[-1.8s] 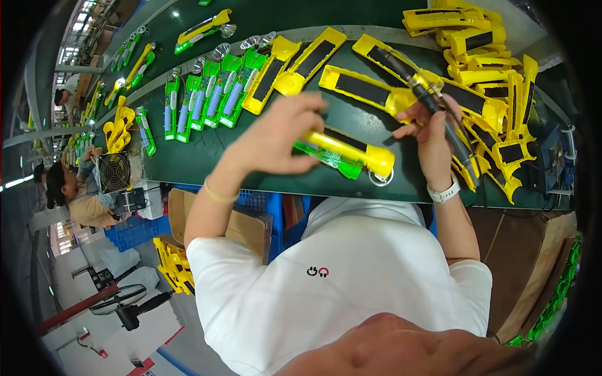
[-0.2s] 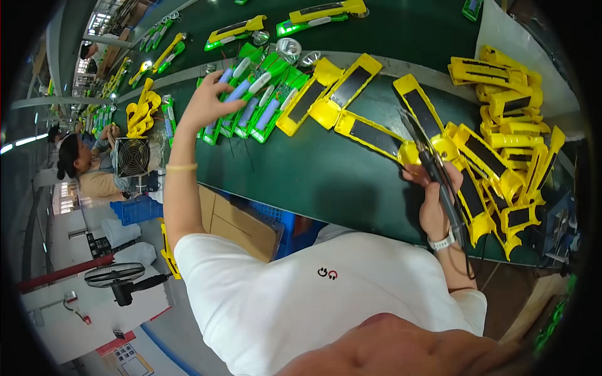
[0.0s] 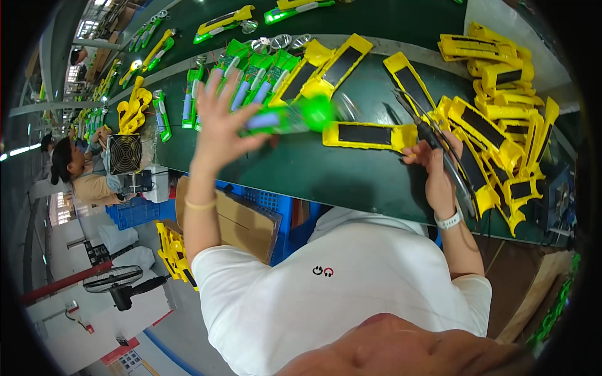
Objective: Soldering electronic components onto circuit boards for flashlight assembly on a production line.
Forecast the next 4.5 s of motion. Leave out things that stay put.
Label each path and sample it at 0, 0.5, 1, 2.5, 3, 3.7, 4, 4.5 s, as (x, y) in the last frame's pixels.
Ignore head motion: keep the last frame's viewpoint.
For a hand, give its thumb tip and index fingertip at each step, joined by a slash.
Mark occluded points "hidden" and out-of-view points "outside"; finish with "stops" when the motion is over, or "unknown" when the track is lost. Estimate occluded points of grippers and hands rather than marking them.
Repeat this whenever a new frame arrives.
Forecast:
black soldering iron: (440, 152) (474, 166) (452, 202) (446, 205) (448, 209) (442, 209) (469, 205) (460, 151)
green flashlight body with battery: (287, 118) (361, 170) (362, 170) (369, 173) (369, 173) (369, 173) (369, 173) (367, 168)
left hand: (266, 135)/(262, 112) (290, 161)/(288, 148) (324, 178)/(330, 159) (365, 177)/(367, 168) (355, 185)/(362, 180) (353, 185)/(367, 179) (363, 192)/(376, 176) (391, 167)/(395, 162)
right hand: (435, 150)/(434, 131) (479, 180)/(480, 157) (456, 202)/(459, 189) (433, 199)/(443, 192) (435, 202)/(445, 196) (427, 202)/(438, 196) (473, 204)/(477, 191) (448, 141)/(451, 129)

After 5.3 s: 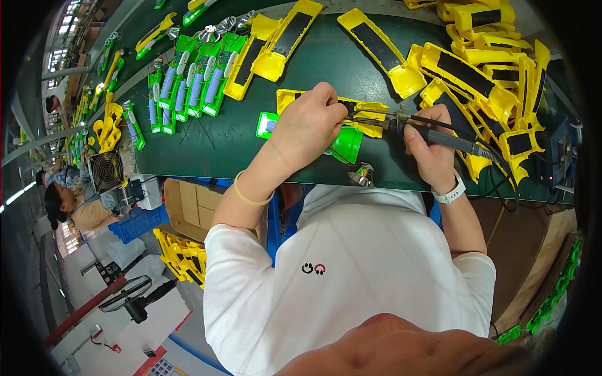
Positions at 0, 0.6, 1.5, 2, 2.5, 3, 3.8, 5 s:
black soldering iron: (435, 136) (421, 115) (406, 123) (375, 118) (439, 105) (415, 109) (407, 107) (419, 121)
yellow flashlight shell: (337, 109) (337, 109) (337, 109) (337, 109) (333, 110) (333, 112) (313, 112) outside
green flashlight body with battery: (312, 135) (312, 135) (312, 135) (312, 135) (312, 135) (312, 135) (318, 136) outside
yellow flashlight shell: (380, 51) (380, 51) (380, 51) (380, 51) (380, 51) (380, 51) (358, 47) (329, 87)
left hand: (336, 123)/(340, 117) (336, 121)/(334, 120) (286, 113)/(287, 109) (294, 113)/(292, 109) (292, 112)/(291, 107) (291, 111)/(291, 105) (288, 135)/(278, 108) (279, 135)/(306, 96)
right hand: (406, 130)/(418, 124) (398, 105)/(406, 96) (377, 119)/(393, 109) (351, 118)/(366, 110) (434, 102)/(442, 86) (401, 114)/(416, 91) (392, 122)/(408, 96) (396, 122)/(404, 105)

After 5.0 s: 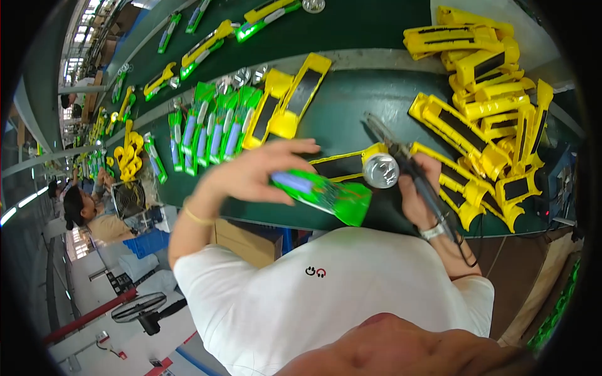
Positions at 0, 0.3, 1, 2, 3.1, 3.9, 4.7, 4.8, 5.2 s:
black soldering iron: (417, 177) (425, 171) (443, 193) (416, 187) (424, 187) (422, 184) (447, 173) (444, 155) (406, 114)
green flashlight body with battery: (322, 193) (341, 183) (333, 162) (333, 162) (333, 162) (333, 162) (333, 162) (333, 162) (323, 171)
left hand: (292, 193)/(315, 160) (317, 208)/(320, 180) (297, 192)/(279, 164) (330, 175)/(329, 171) (325, 186)/(325, 180) (326, 186)/(334, 175) (336, 178)/(339, 161) (354, 164)/(352, 148) (351, 163)/(351, 159)
right hand: (395, 178)/(404, 161) (416, 183)/(426, 157) (445, 195)/(450, 177) (393, 185)/(406, 178) (410, 186)/(422, 175) (403, 181)/(416, 175) (457, 190)/(459, 170) (457, 167)/(457, 148) (382, 108)/(388, 93)

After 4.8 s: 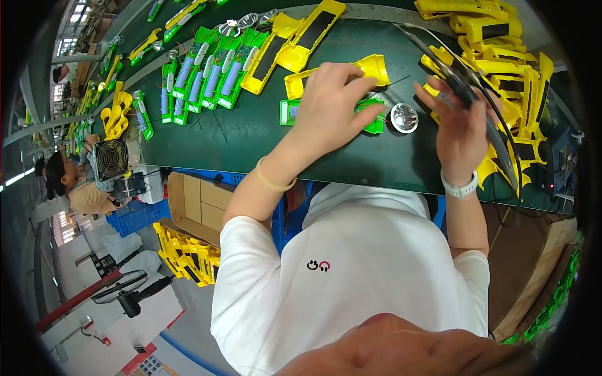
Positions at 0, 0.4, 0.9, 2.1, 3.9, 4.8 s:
black soldering iron: (463, 92) (422, 54) (445, 134) (432, 104) (401, 111) (390, 117)
green flashlight body with battery: (333, 115) (332, 110) (324, 130) stops
left hand: (368, 102)/(367, 84) (362, 105)/(362, 101) (344, 116)/(345, 111) (344, 115)/(346, 111) (307, 105)/(307, 99) (307, 109)/(306, 105)
right hand: (476, 104)/(475, 87) (399, 43)/(403, 35) (424, 128)/(436, 121) (419, 101)/(428, 91) (384, 111)/(399, 101) (361, 117)/(376, 111)

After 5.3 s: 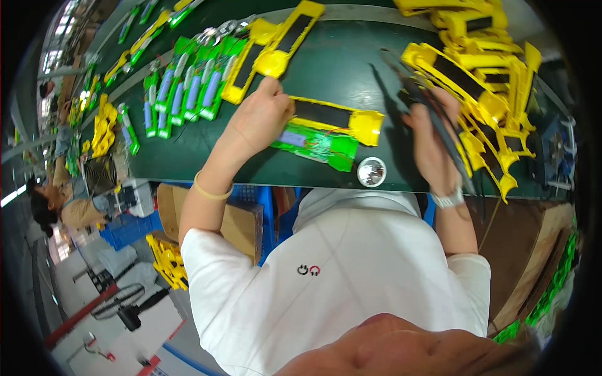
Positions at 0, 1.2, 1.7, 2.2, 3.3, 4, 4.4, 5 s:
black soldering iron: (433, 118) (424, 113) (417, 118) (411, 124) (469, 141) (443, 142) (437, 147) (441, 141)
yellow flashlight shell: (331, 118) (325, 143) outside outside stops
green flashlight body with battery: (315, 145) (321, 162) outside hidden outside stops
yellow flashlight shell: hidden (346, 70) (355, 61) (348, 69) (348, 84) stops
green flashlight body with battery: hidden hidden outside outside (343, 117) (352, 113) stops
left hand: (288, 115)/(285, 111) (295, 163)/(289, 138) outside outside (316, 131)/(311, 92) (348, 125)/(350, 118) stops
right hand: (412, 108)/(424, 88) (416, 110)/(417, 92) (410, 123)/(402, 116) (401, 124)/(392, 115) (476, 148)/(474, 128) (427, 136)/(438, 129) (414, 141)/(426, 136) (427, 136)/(438, 129)

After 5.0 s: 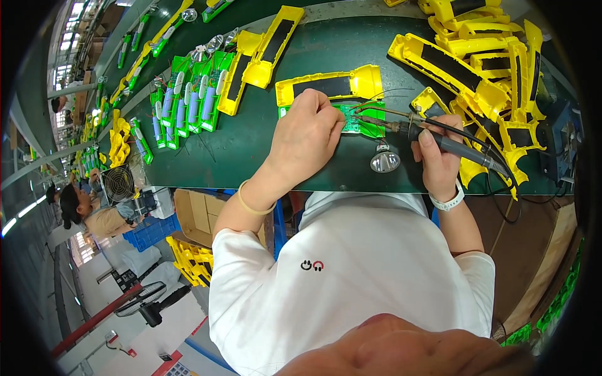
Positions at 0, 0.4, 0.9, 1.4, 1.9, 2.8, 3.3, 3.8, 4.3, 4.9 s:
black soldering iron: (435, 140) (441, 144) (444, 145) (436, 145) (441, 101) (448, 79) (431, 98) (431, 135) (422, 135) (420, 111)
green flashlight body with battery: (337, 119) (337, 119) (337, 119) (337, 119) (337, 119) (337, 119) (303, 125) stops
left hand: (338, 126)/(336, 121) (318, 146)/(304, 141) (332, 134)/(340, 126) (332, 134)/(342, 128) (341, 129)/(343, 119) (392, 130)/(394, 120) (334, 116)/(336, 104) (335, 109)/(333, 108) (333, 110)/(334, 105) (342, 118)/(343, 112)
right hand: (419, 135)/(432, 127) (425, 138)/(438, 131) (427, 138)/(440, 133) (420, 139)/(432, 131) (439, 94)/(428, 83) (441, 61)/(431, 56) (411, 85)/(413, 75) (406, 129)/(418, 122) (392, 128)/(408, 121) (397, 102)/(408, 91)

